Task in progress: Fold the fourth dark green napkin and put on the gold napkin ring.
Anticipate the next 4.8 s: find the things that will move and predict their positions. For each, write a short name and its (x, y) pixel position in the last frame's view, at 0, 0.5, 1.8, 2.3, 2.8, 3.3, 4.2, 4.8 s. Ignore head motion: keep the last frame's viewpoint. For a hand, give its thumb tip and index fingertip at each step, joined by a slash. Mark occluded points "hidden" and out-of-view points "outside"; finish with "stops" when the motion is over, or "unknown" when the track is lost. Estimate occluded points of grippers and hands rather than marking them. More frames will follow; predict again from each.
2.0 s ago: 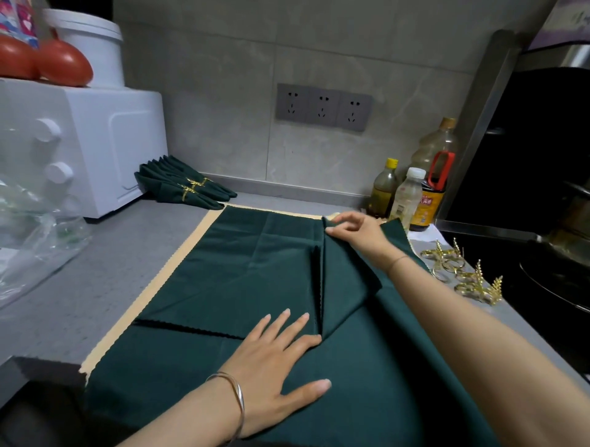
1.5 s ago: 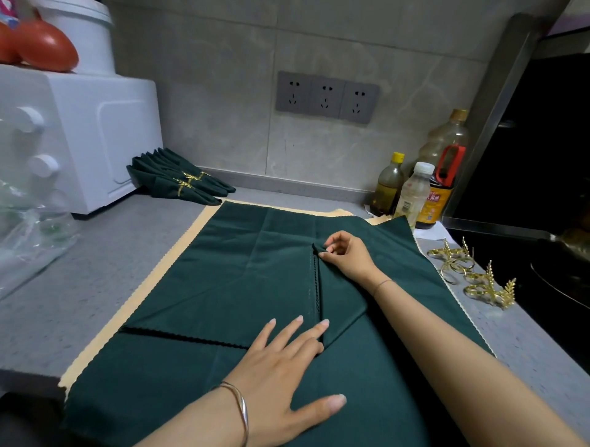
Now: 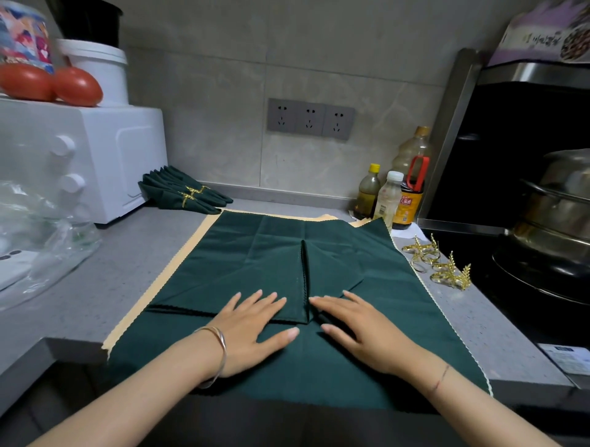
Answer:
dark green cloth napkin: (293, 284) (290, 284) (302, 286) (312, 286) (321, 296) (325, 293) (322, 295) (326, 293)
left hand: (293, 335)/(288, 292) (303, 331)/(295, 299) (273, 294)/(262, 298) (272, 281)/(269, 284) (291, 258)/(292, 251) (309, 295)/(299, 271) (312, 297)/(314, 275) (304, 292)/(314, 276)
right hand: (323, 324)/(308, 297) (303, 315)/(302, 321) (343, 312)/(355, 322) (347, 266)/(348, 260) (354, 278)/(361, 273) (352, 271)/(355, 265) (328, 269)/(328, 255) (371, 326)/(347, 305)

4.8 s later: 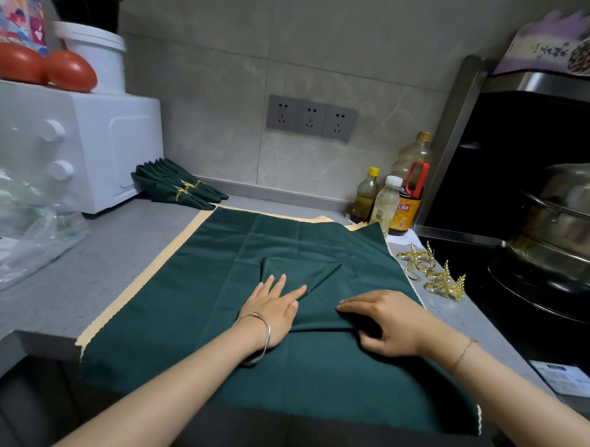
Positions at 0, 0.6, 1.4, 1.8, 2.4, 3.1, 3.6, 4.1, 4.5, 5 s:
dark green cloth napkin: (315, 297) (308, 284) (301, 293) (323, 313) (332, 319) (337, 319) (336, 319) (332, 307) (333, 304) (337, 305)
left hand: (293, 295)/(304, 279) (307, 298)/(311, 286) (284, 253)/(276, 259) (301, 294)/(279, 307) (322, 294)/(324, 271) (322, 295)/(324, 273) (324, 364)/(326, 312) (315, 325)/(310, 309) (320, 292)/(325, 262) (321, 301)/(329, 282)
right hand: (360, 334)/(337, 311) (337, 290)/(347, 296) (332, 289)/(344, 284) (330, 279)/(346, 276) (340, 278)/(341, 271) (398, 334)/(373, 321) (365, 351)/(366, 329) (360, 335)/(374, 332) (355, 318)/(358, 297) (355, 315)/(352, 298)

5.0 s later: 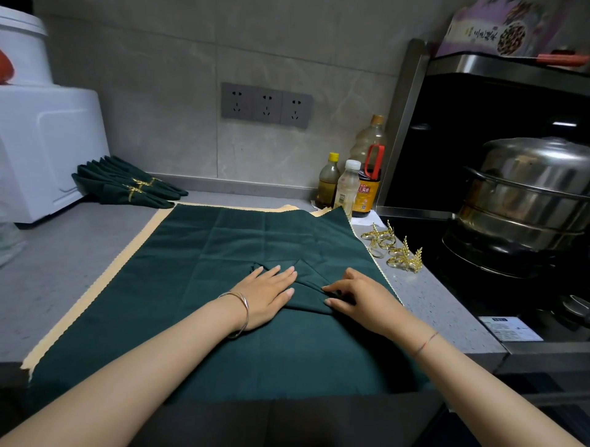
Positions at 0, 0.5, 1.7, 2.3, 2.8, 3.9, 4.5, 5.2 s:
dark green cloth napkin: (306, 290) (299, 288) (297, 304) (296, 291) (294, 282) (333, 284) (343, 271) (325, 275)
gold leaf napkin ring: (413, 263) (413, 263) (413, 263) (413, 263) (413, 263) (413, 263) (416, 263) (368, 280)
left hand: (290, 288)/(297, 269) (285, 285)/(294, 269) (290, 330)/(290, 284) (279, 307)/(285, 290) (280, 275)/(258, 274) (327, 283)/(332, 271) (339, 270)/(340, 257) (321, 273)/(322, 260)
right hand: (324, 297)/(321, 281) (330, 314)/(310, 292) (317, 279)/(321, 279) (318, 305)/(320, 304) (315, 292)/(327, 294) (349, 279)/(360, 288) (414, 260)/(416, 265) (364, 280)/(377, 266)

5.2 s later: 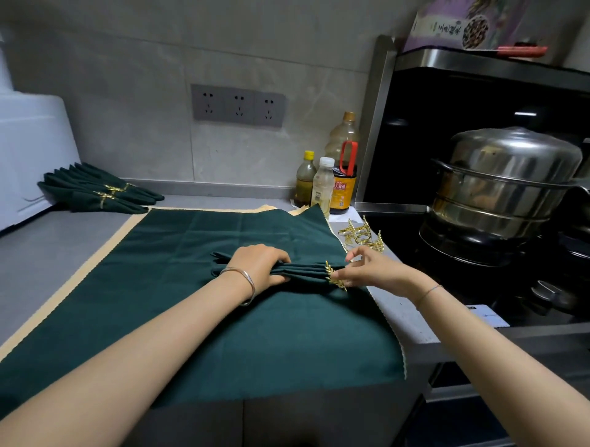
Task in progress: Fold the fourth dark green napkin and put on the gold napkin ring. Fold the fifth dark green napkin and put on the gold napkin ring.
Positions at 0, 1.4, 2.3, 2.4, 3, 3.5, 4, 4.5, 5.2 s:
dark green cloth napkin: (290, 272) (251, 279) (165, 228) (138, 212) (79, 206) (84, 209) stops
gold leaf napkin ring: (335, 276) (257, 277) (187, 230) (160, 212) (93, 203) stops
dark green cloth napkin: (194, 281) (194, 281) (194, 281) (194, 281) (194, 281) (194, 281) (194, 281) (194, 281) (208, 289)
left hand: (290, 270)/(292, 258) (262, 283)/(264, 261) (87, 246)/(82, 228) (81, 245)/(73, 228) (84, 246)/(77, 230) (89, 243)/(81, 232) (205, 319)/(209, 283) (218, 410)/(236, 315) (147, 287)/(103, 296)
right hand: (331, 275)/(345, 261) (293, 281)/(294, 275) (175, 248)/(183, 228) (147, 227)/(158, 209) (78, 209)/(95, 197) (162, 234)/(174, 215) (230, 319)/(234, 283) (253, 403)/(248, 330) (312, 302)/(317, 316)

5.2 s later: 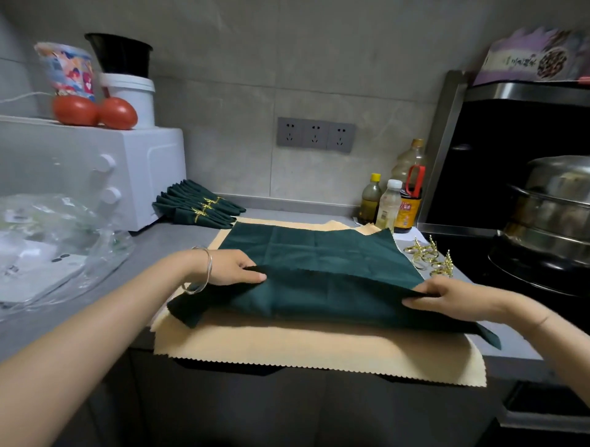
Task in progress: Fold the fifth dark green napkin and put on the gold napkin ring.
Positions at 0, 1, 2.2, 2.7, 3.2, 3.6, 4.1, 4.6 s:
dark green cloth napkin: (318, 281) (319, 299) (321, 281) (314, 281) (314, 281) (314, 281) (312, 281) (323, 281)
left hand: (266, 276)/(241, 279) (270, 236)/(263, 235) (300, 278)/(297, 261) (269, 270)/(258, 254) (252, 266)/(239, 251) (252, 266)/(240, 251) (251, 264)/(233, 247) (236, 261)/(230, 251)
right hand: (401, 302)/(404, 315) (362, 252)/(366, 252) (312, 275)/(308, 261) (356, 278)/(361, 263) (373, 266)/(379, 263) (287, 246)/(298, 243) (232, 236)/(237, 230) (292, 258)/(289, 257)

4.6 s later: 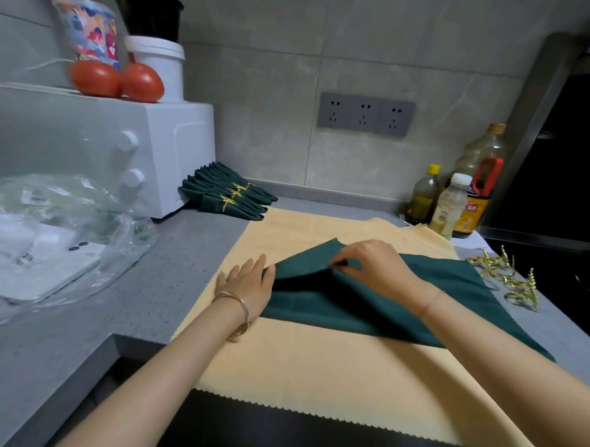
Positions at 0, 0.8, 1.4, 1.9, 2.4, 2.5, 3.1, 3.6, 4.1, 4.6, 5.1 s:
dark green cloth napkin: (373, 300) (383, 293) (385, 294) (371, 295) (373, 293) (373, 293) (377, 295) (389, 299) (388, 297) (379, 297) (382, 298)
left hand: (267, 265)/(260, 250) (288, 298)/(285, 273) (305, 281)/(300, 260) (306, 282)/(300, 260) (350, 283)/(324, 257) (359, 286)/(332, 258) (360, 287)/(345, 262) (359, 287)/(347, 263) (372, 290)/(367, 269) (374, 295)/(367, 272) (373, 295)/(367, 272)
right hand: (335, 267)/(331, 264) (371, 333)/(360, 326) (336, 277)/(327, 272) (338, 269)/(338, 252) (371, 256)/(379, 249) (371, 256)/(381, 250) (459, 263)/(459, 259) (395, 308)/(397, 316) (387, 320)/(386, 333) (386, 259)/(377, 244) (409, 287)/(407, 270)

